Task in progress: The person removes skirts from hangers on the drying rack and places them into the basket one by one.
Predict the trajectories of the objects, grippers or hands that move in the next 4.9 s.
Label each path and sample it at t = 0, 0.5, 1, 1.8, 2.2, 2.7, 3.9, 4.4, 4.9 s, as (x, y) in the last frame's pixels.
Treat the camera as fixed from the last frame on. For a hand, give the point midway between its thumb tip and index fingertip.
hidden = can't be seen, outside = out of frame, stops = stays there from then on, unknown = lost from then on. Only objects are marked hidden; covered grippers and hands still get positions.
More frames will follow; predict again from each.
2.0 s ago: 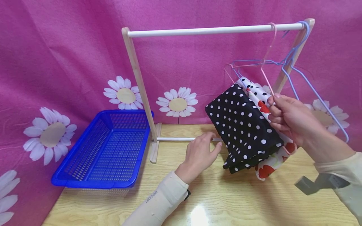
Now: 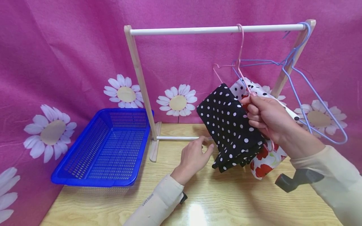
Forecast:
black skirt with white polka dots: (229, 127) (225, 126) (221, 128) (218, 127) (216, 127) (213, 128) (208, 131) (208, 133) (207, 134)
pink wire hanger: (238, 67) (234, 68) (230, 68) (227, 68) (224, 68) (223, 69) (220, 68) stops
left hand: (212, 141) (212, 142) (210, 143) (201, 139) (202, 136) (204, 138) (195, 138) (198, 141) (201, 145)
right hand: (245, 98) (240, 100) (238, 100) (236, 99) (233, 100) (233, 100) (235, 98) stops

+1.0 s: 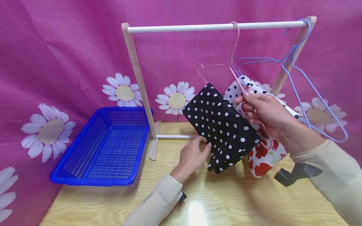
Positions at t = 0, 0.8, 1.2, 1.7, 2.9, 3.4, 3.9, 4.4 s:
black skirt with white polka dots: (221, 127) (218, 126) (216, 126) (213, 127) (208, 130) (208, 132) (206, 133) (206, 135)
pink wire hanger: (230, 67) (226, 66) (224, 67) (222, 67) (219, 66) (218, 66) stops
left hand: (209, 142) (201, 137) (201, 135) (204, 137) (195, 137) (198, 140) (200, 144) (201, 147)

